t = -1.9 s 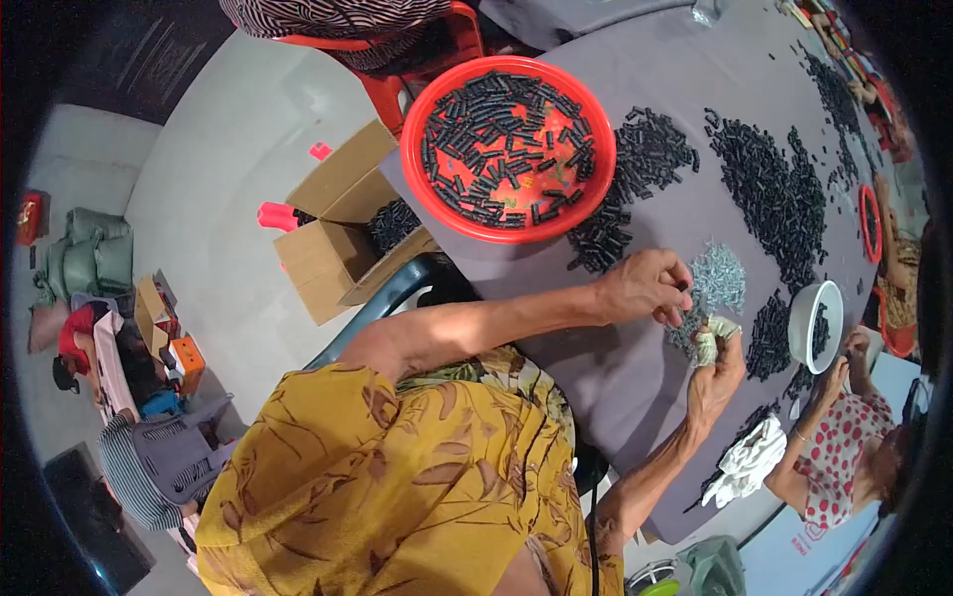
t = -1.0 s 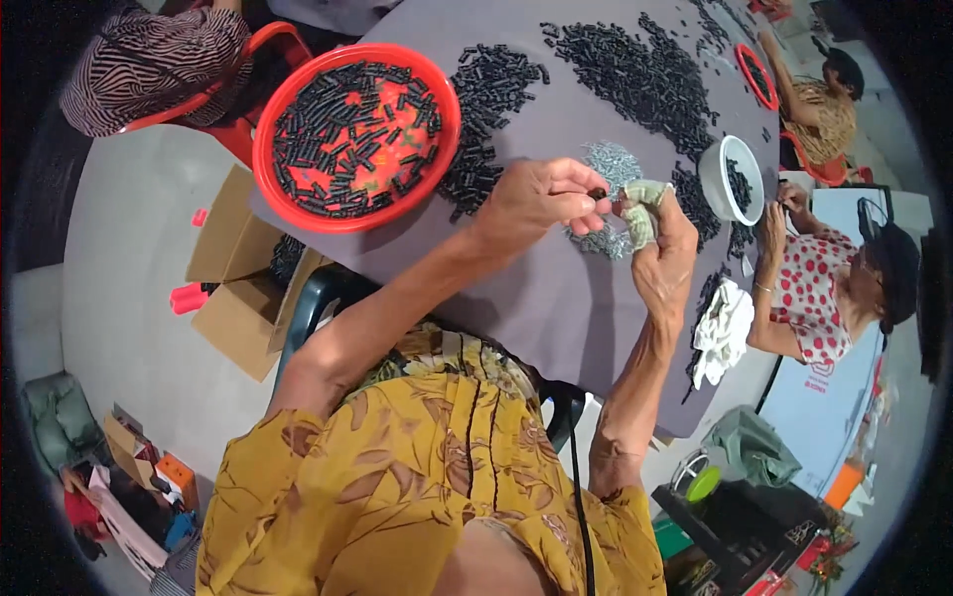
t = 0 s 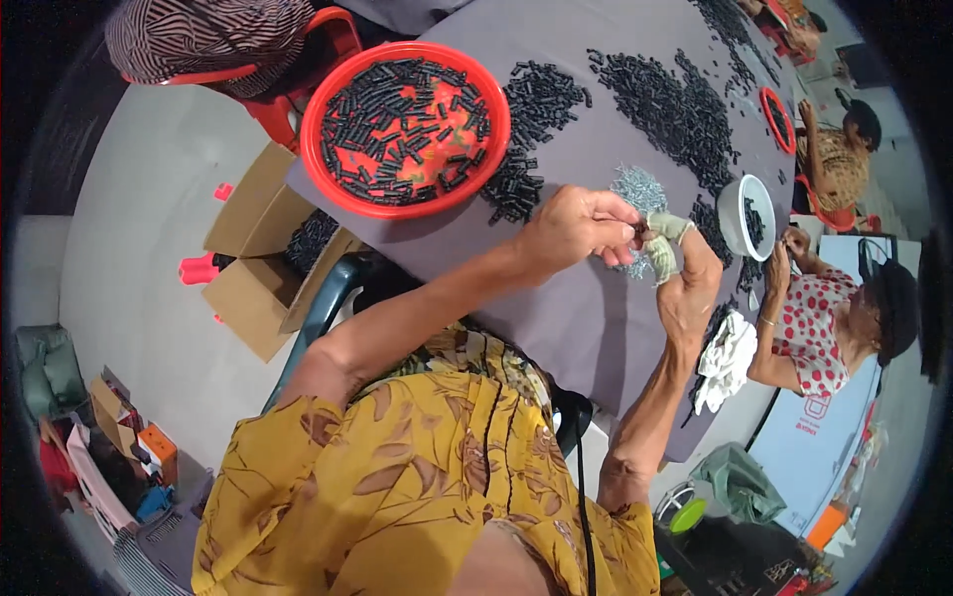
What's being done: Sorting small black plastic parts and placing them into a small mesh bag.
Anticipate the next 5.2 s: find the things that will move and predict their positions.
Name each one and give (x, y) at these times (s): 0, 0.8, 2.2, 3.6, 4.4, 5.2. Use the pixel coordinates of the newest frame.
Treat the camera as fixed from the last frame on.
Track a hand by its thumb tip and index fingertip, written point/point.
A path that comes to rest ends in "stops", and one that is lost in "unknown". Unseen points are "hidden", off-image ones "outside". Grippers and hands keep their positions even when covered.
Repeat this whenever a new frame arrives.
black plastic tube: (633, 225) (630, 225) (571, 211) (596, 172) (646, 217) (657, 222)
small black plastic insert: hidden hidden hidden (619, 163) (660, 218) (667, 222)
left hand: (630, 230)/(640, 229) (622, 214)/(634, 226) (570, 215)/(572, 216) (593, 180)/(598, 175) (637, 229)/(648, 214) (648, 236)/(658, 220)
right hand: (651, 242)/(652, 225) (634, 239)/(646, 216) (584, 142)/(576, 130) (630, 166)/(620, 156) (668, 218)/(668, 195) (680, 224)/(675, 204)

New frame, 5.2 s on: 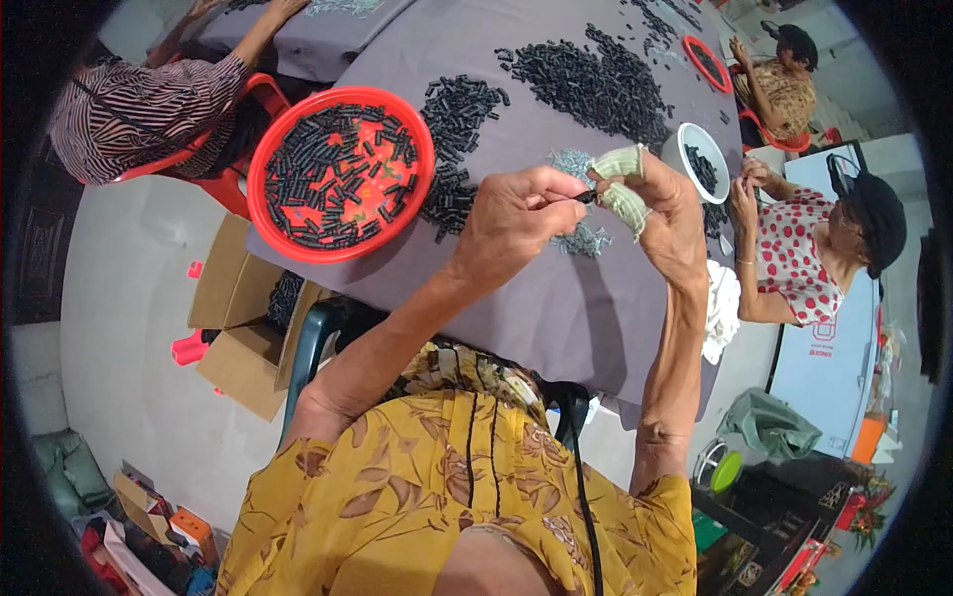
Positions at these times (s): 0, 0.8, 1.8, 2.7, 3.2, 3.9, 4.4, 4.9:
black plastic tube: (582, 197) (582, 201) (594, 193) (594, 198) (602, 211) stops
small black plastic insert: (593, 194) (590, 196) (600, 186) (598, 186) (606, 201) stops
left hand: (577, 213)/(584, 194) (581, 211)/(583, 202) (585, 185)/(595, 195) (582, 191)/(593, 197) (593, 204)/(605, 205) (592, 214)/(600, 209) stops
right hand: (606, 192)/(596, 174) (617, 205)/(601, 173) (618, 220)/(617, 182) (607, 199)/(603, 180) (614, 199)/(605, 189) (614, 200)/(607, 193) (616, 205)/(605, 189) (618, 209)/(607, 193)

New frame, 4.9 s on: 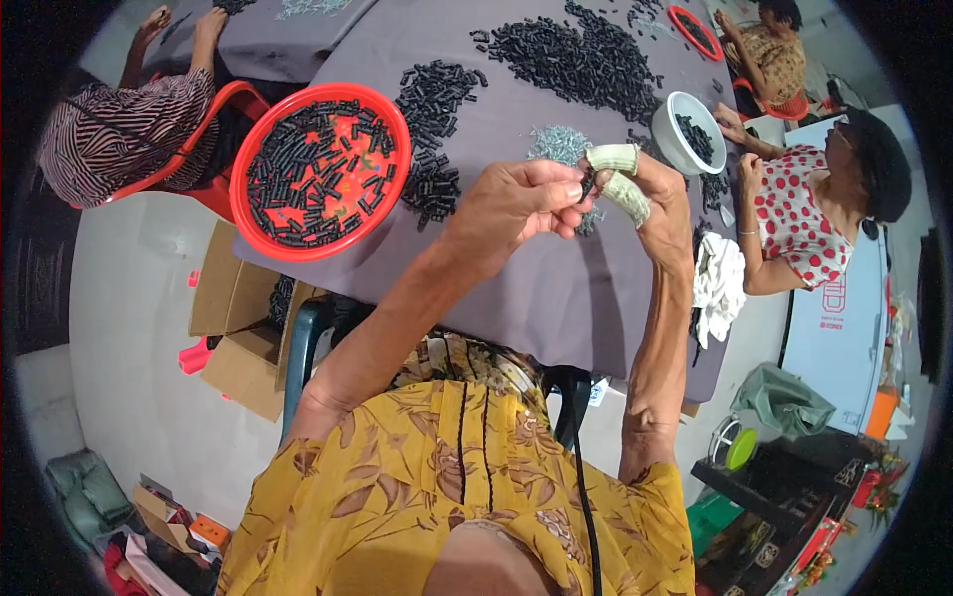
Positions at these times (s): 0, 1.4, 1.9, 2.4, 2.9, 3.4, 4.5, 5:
black plastic tube: (585, 186) (582, 184) (572, 189) (568, 191) (564, 195) (559, 193) stops
small black plastic insert: (590, 176) (588, 172) (577, 179) (574, 179) (570, 184) (566, 181) stops
left hand: (572, 185)/(585, 185) (570, 181)/(583, 186) (561, 185)/(572, 184) (557, 176)/(574, 189) (555, 178)/(568, 184) (549, 180)/(566, 183) (553, 185)/(563, 194) (547, 186)/(558, 194)
right hand: (599, 179)/(587, 164) (589, 197)/(593, 158) (583, 204)/(588, 176) (560, 208)/(579, 174) (561, 207)/(575, 184) (558, 207)/(572, 179) (549, 210)/(574, 189) (542, 211)/(567, 182)

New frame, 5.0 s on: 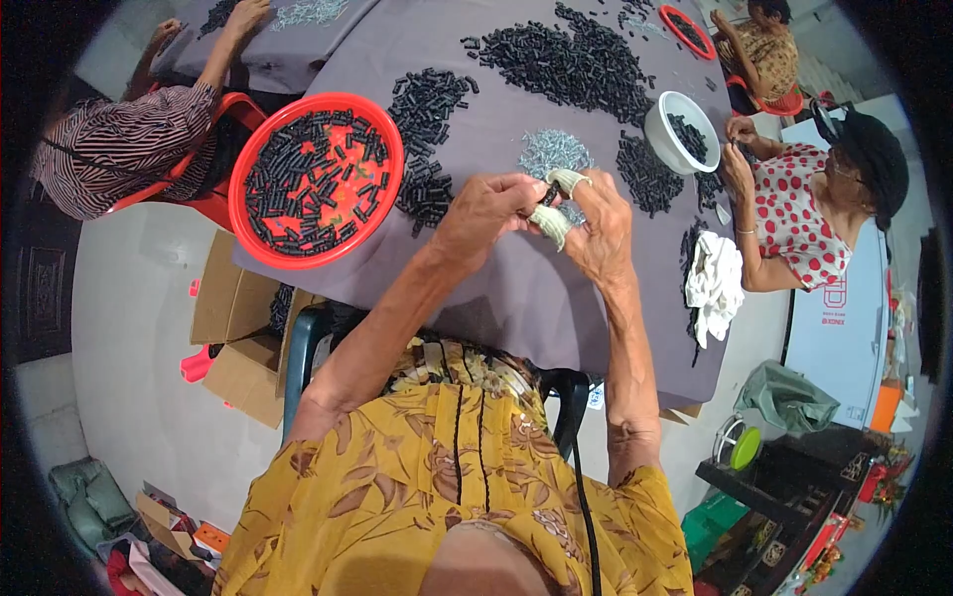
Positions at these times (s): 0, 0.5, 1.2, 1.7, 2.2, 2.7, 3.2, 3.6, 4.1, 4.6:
left hand: (537, 190)/(549, 197) (544, 189)/(551, 198) (544, 187)/(555, 197) (543, 193)/(553, 200) (542, 190)/(553, 194) (538, 190)/(551, 194) (555, 209)/(559, 216) (558, 211)/(557, 216) (558, 209)/(556, 216) (536, 193)/(542, 192)
right hand: (533, 215)/(557, 186) (533, 212)/(556, 178) (563, 180)/(557, 182) (564, 183)/(560, 185) (559, 215)/(568, 185) (562, 213)/(570, 200) (553, 224)/(567, 204) (554, 227)/(564, 205) (557, 225)/(564, 204) (555, 215)/(564, 186)

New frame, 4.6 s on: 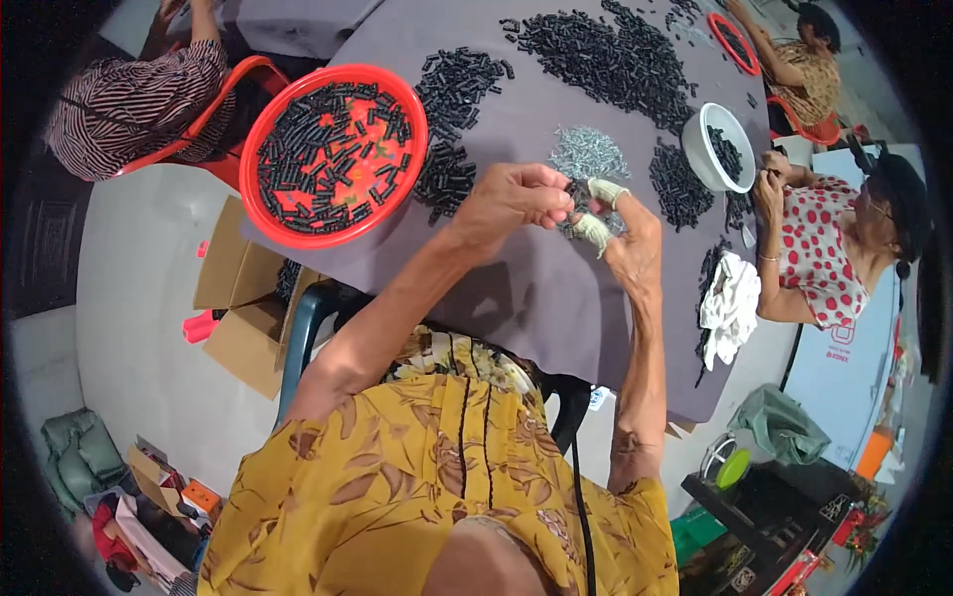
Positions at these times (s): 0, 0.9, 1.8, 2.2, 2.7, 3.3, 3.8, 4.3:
black plastic tube: (570, 191) (356, 160) hidden hidden hidden hidden hidden hidden
small black plastic insert: (575, 185) (366, 157) hidden hidden hidden hidden hidden hidden
left hand: (562, 194)/(569, 193) (352, 167)/(351, 158) (444, 147)/(444, 139) (456, 126)/(461, 119) (451, 124)/(460, 111) (468, 138)/(469, 129) (499, 157)/(494, 147) (505, 170)/(510, 156)
right hand: (579, 218)/(592, 189) (590, 209)/(587, 195) (534, 191)/(535, 187) (544, 219)/(543, 203) (576, 227)/(577, 212) (593, 247)/(596, 236) (560, 236)/(562, 223) (532, 219)/(534, 210)

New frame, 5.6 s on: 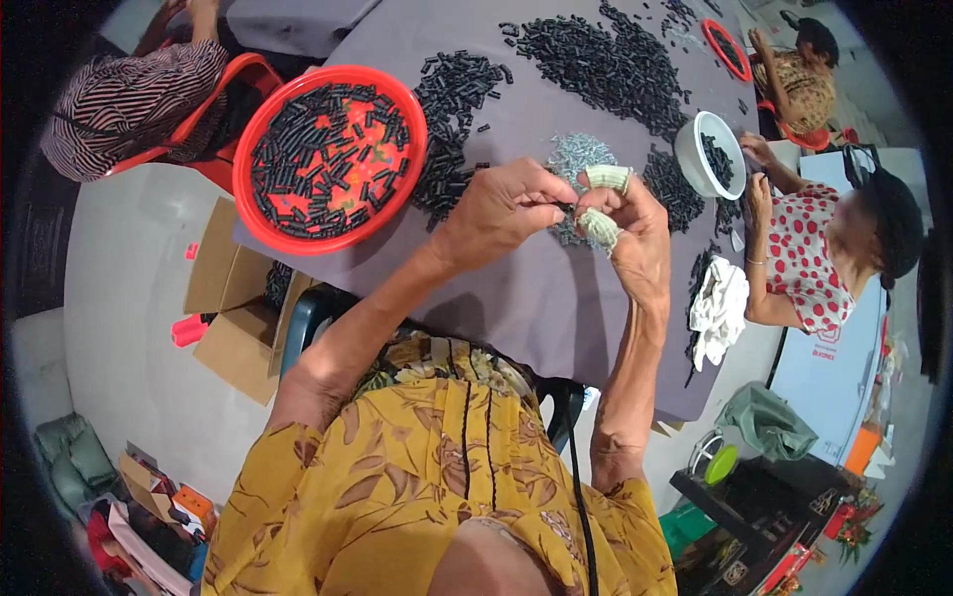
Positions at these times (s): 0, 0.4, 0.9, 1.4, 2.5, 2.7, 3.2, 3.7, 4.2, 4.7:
black plastic tube: (564, 207) (563, 231) (549, 236) (499, 185) (554, 169) (567, 176) (581, 196) (584, 206) (591, 210) hidden
small black plastic insert: hidden hidden hidden hidden (587, 183) (582, 189) (599, 195) (598, 200) (601, 208) (597, 197)
small metal spring: (575, 209) (572, 233) hidden hidden hidden hidden hidden hidden hidden hidden
left hand: (558, 212)/(570, 197) (559, 239)/(568, 224) (540, 244)/(548, 233) (498, 198)/(504, 184) (551, 183)/(551, 161) (562, 188)/(560, 166) (574, 209)/(581, 189) (578, 218)/(586, 198) stops
right hand: (580, 210)/(583, 180) (575, 227)/(575, 207) (545, 168)/(539, 160) (505, 135)/(505, 129) (588, 202)/(582, 189) (588, 211)/(585, 191) (615, 202)/(606, 193) (617, 206)/(608, 202) (617, 209)/(616, 202) (622, 226)/(610, 205)

